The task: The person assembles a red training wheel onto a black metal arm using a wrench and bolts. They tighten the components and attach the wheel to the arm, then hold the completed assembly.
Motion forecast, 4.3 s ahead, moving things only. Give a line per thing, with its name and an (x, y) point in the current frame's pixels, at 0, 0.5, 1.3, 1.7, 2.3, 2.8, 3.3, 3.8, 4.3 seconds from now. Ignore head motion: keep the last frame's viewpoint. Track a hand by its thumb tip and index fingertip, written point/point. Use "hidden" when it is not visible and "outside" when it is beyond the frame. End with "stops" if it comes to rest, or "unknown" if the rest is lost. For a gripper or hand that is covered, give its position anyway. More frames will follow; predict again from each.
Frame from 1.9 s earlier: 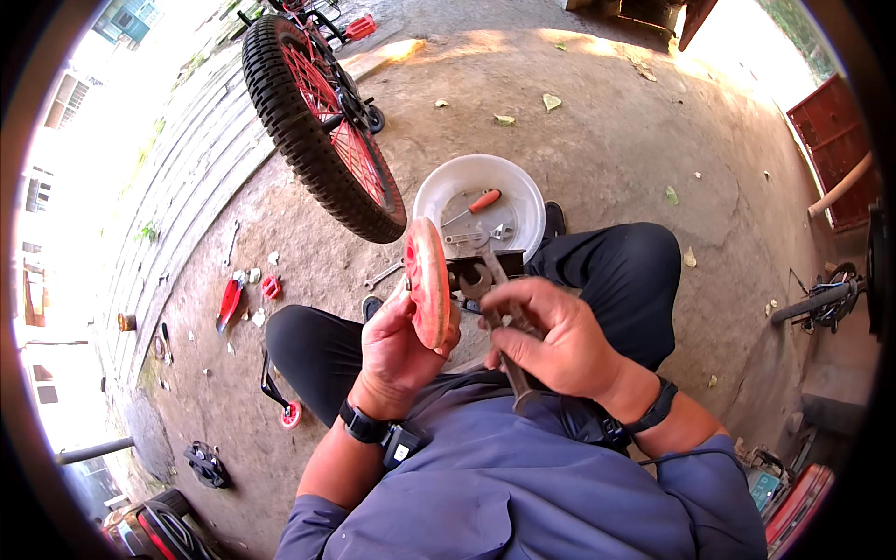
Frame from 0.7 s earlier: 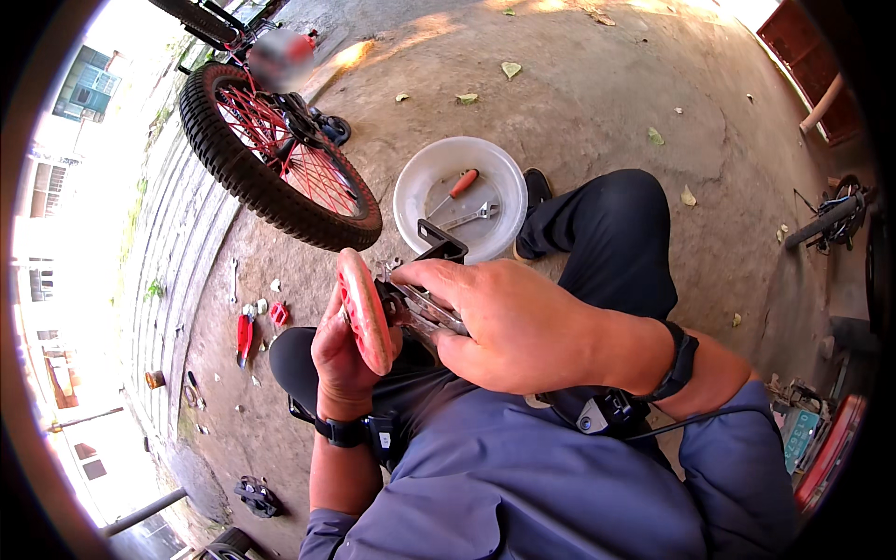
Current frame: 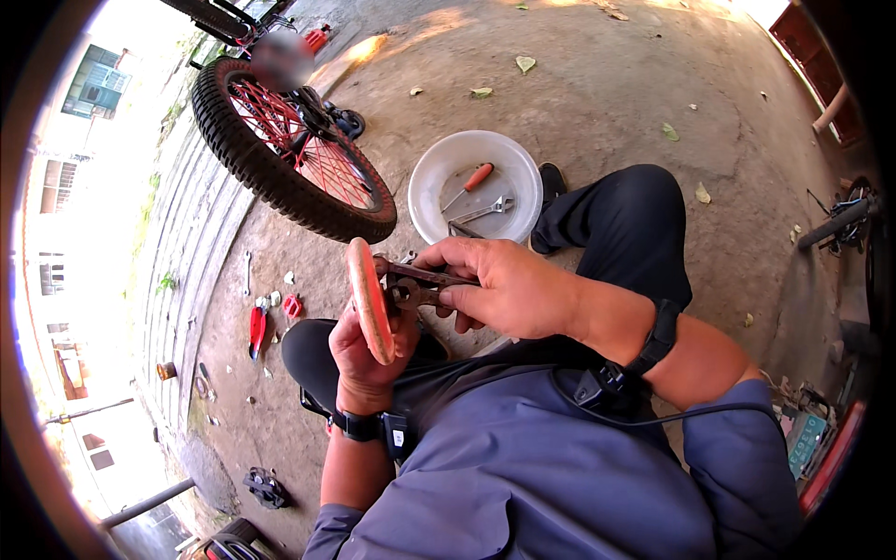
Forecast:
red training wheel with black metal arm: (370, 298) (373, 298) (398, 287) (395, 292) (433, 265) (472, 254) (463, 254) (477, 241) (445, 292)
steel open-end wrench: (434, 297) (426, 298) hidden hidden hidden hidden hidden (364, 231) (388, 299)
left hand: (352, 300)/(379, 258) (356, 302)/(385, 258) (376, 302)/(397, 253) (375, 307)/(387, 253) (409, 286)/(412, 245) (410, 267)/(423, 252) (422, 252)/(433, 233) (322, 230)/(336, 216) (420, 311)/(417, 270)
right hand: (445, 298)/(416, 272) (433, 303)/(412, 280) (434, 285)/(418, 285) (426, 288)/(405, 273) (434, 305)/(417, 249) (489, 242)/(447, 211) (483, 246)/(439, 209) (501, 240)/(449, 205) (465, 321)/(427, 270)

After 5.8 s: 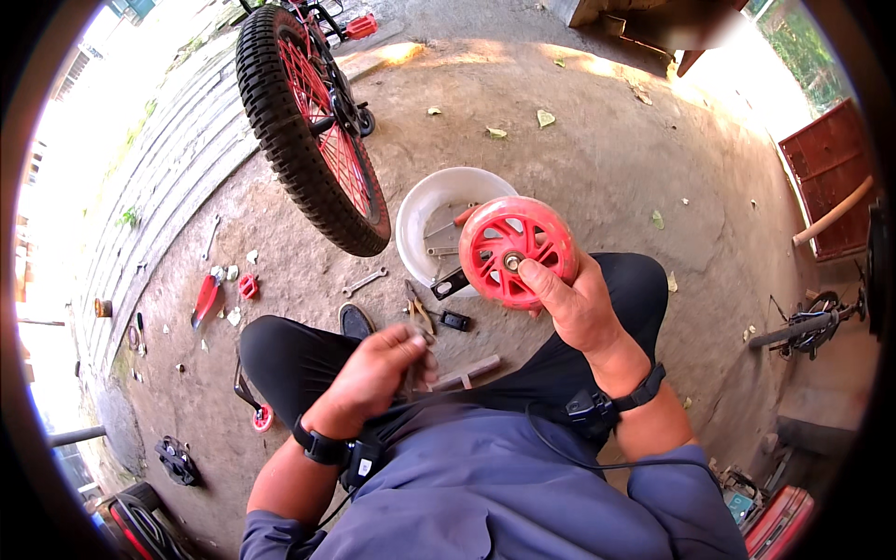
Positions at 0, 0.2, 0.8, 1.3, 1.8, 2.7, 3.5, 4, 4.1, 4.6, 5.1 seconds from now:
red training wheel with black metal arm: (515, 253) (520, 250) (510, 257) (493, 261) (492, 265) (473, 274) (476, 294) (497, 308) (498, 290) (503, 261) (498, 256)
steel open-end wrench: (413, 371) (425, 362) (472, 324) (483, 326) (430, 316) (416, 285) (405, 276) (447, 286) (482, 315) (389, 328) (413, 323)
left hand: (417, 329)/(430, 333) (436, 328)/(452, 327) (468, 328)/(487, 329) (482, 333)/(506, 330) (446, 332)/(448, 328) (391, 280)/(410, 282) (426, 275)/(424, 275) (460, 315)/(448, 303) (472, 339)/(470, 322) (409, 376)/(414, 320) (408, 350)/(415, 309)
right hand: (526, 259)/(514, 238) (534, 251)/(521, 236) (522, 262)/(507, 239) (503, 273)/(490, 239) (505, 269)/(491, 243) (486, 283)/(471, 251) (484, 308)/(460, 269) (481, 325)/(453, 283) (483, 307)/(458, 277) (520, 256)/(501, 241) (513, 256)/(496, 243)

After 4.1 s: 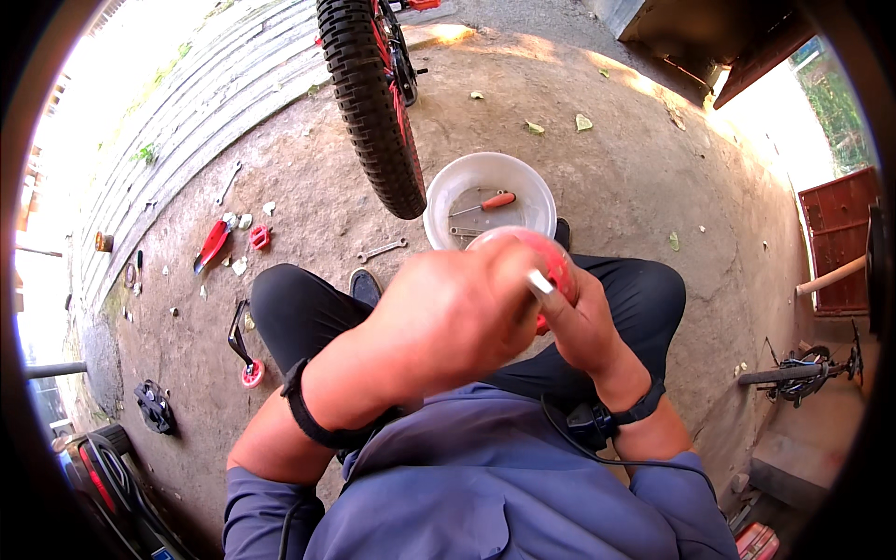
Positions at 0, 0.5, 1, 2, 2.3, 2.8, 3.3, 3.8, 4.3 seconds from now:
red training wheel with black metal arm: (549, 267) (553, 242) (549, 237) (521, 237) (520, 238) (512, 253) (524, 242) (518, 240) (504, 274)
steel open-end wrench: (539, 286) (436, 288) (456, 288) (467, 286) (470, 290) (452, 271) (466, 298) (478, 295) (441, 291)
left hand: (523, 310)/(528, 291) (449, 340)/(462, 284) (446, 316)/(461, 274) (473, 302)/(466, 277) (478, 305)/(471, 282) (436, 286)/(440, 266) (469, 311)/(462, 295) (487, 311)/(477, 300) (430, 305)/(427, 290)
right hand: (534, 281)/(509, 250) (573, 239)/(552, 223) (566, 239)/(547, 224) (542, 236)/(519, 223) (542, 236)/(517, 230) (528, 258)/(506, 235) (543, 241)/(521, 230) (531, 245)/(515, 217) (518, 279)/(498, 256)

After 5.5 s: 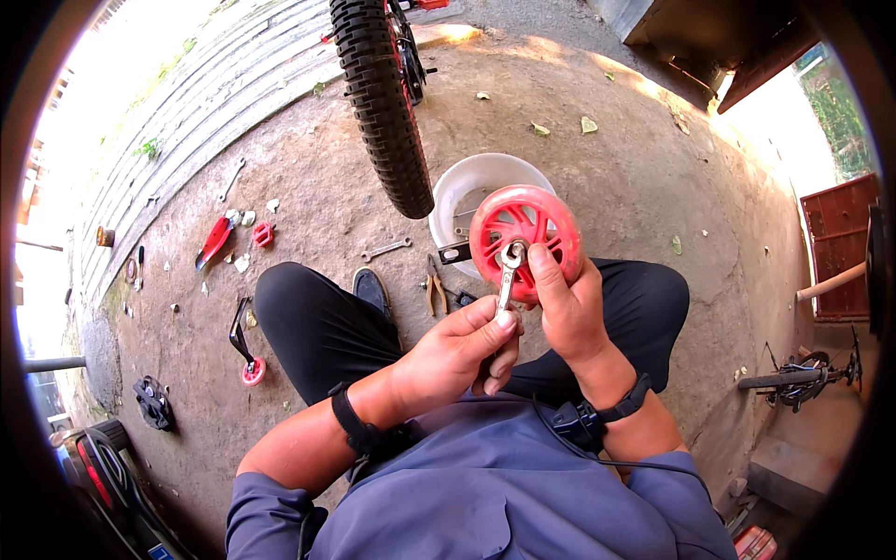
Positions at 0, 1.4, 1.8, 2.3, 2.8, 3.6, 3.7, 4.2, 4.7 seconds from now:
red training wheel with black metal arm: (524, 244) (523, 245) (525, 248) (525, 262) (535, 257) (529, 243) (528, 242) (527, 237) (523, 243)
steel open-end wrench: (503, 305) (516, 312) (512, 315) (466, 304) (440, 291) (494, 307) (493, 306) (499, 306) (500, 310)
left hand: (509, 314)/(518, 332) (523, 324)/(542, 345) (517, 328)/(534, 349) (472, 316)/(457, 333) (443, 306)/(432, 312) (492, 324)/(498, 344) (492, 323)/(499, 344) (500, 325)/(510, 354) (505, 327)/(513, 362)
right hand: (536, 248)/(523, 222) (531, 258)/(524, 220) (535, 265)/(527, 224) (536, 281)/(522, 239) (550, 266)/(528, 232) (537, 269)/(529, 216) (535, 272)/(528, 216) (517, 290)/(525, 207) (508, 305)/(517, 223)

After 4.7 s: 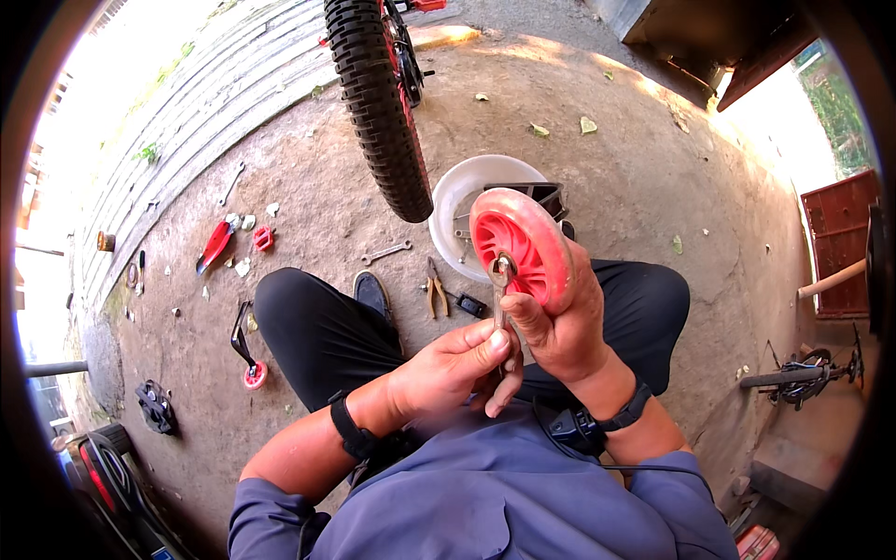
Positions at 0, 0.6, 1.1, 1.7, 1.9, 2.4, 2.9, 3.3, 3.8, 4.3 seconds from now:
red training wheel with black metal arm: (521, 249) (522, 269) (519, 269) (537, 262) (543, 271) (545, 270) (544, 263) (541, 279) (534, 295) (569, 264)
steel open-end wrench: (500, 315) (469, 322) (467, 321) (492, 330) (495, 335) (512, 335) (522, 328) (504, 338) (488, 340) (494, 344)
left hand: (505, 332)/(513, 366) (479, 332)/(468, 346) (476, 334)/(463, 345) (501, 342)/(493, 366) (502, 346)/(491, 368) (517, 347)/(516, 377) (530, 343)/(532, 372) (514, 344)/(509, 371) (497, 353)/(506, 348) (507, 359)/(501, 353)
right hand: (506, 312)/(516, 228) (519, 307)/(521, 256) (521, 303)/(520, 254) (546, 290)/(542, 237) (548, 298)/(545, 245) (543, 305)/(548, 248) (532, 299)/(546, 238) (543, 310)/(546, 255) (542, 324)/(536, 277) (570, 287)/(565, 242)

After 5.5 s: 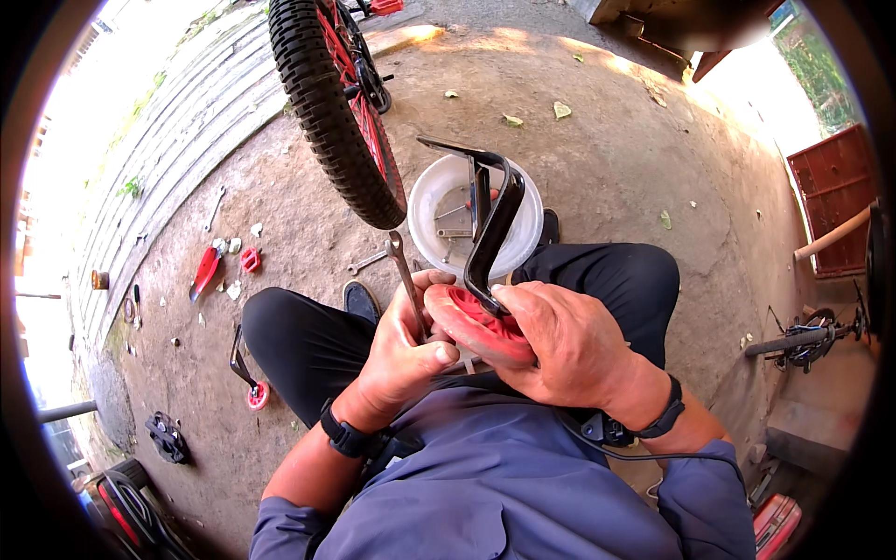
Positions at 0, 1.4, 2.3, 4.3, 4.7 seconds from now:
red training wheel with black metal arm: (482, 316) (494, 291) (515, 255) (517, 307) (521, 311)
steel open-end wrench: (412, 291) (404, 271) (488, 315) (468, 340) (469, 337)
left hand: (459, 350)/(448, 275) (445, 299)/(435, 265) (489, 327)/(501, 342) (463, 353)/(454, 349) (459, 356)/(445, 343)
right hand: (498, 358)/(504, 294) (499, 323)/(497, 274) (527, 264)/(515, 251) (533, 321)/(516, 303) (537, 328)/(516, 302)

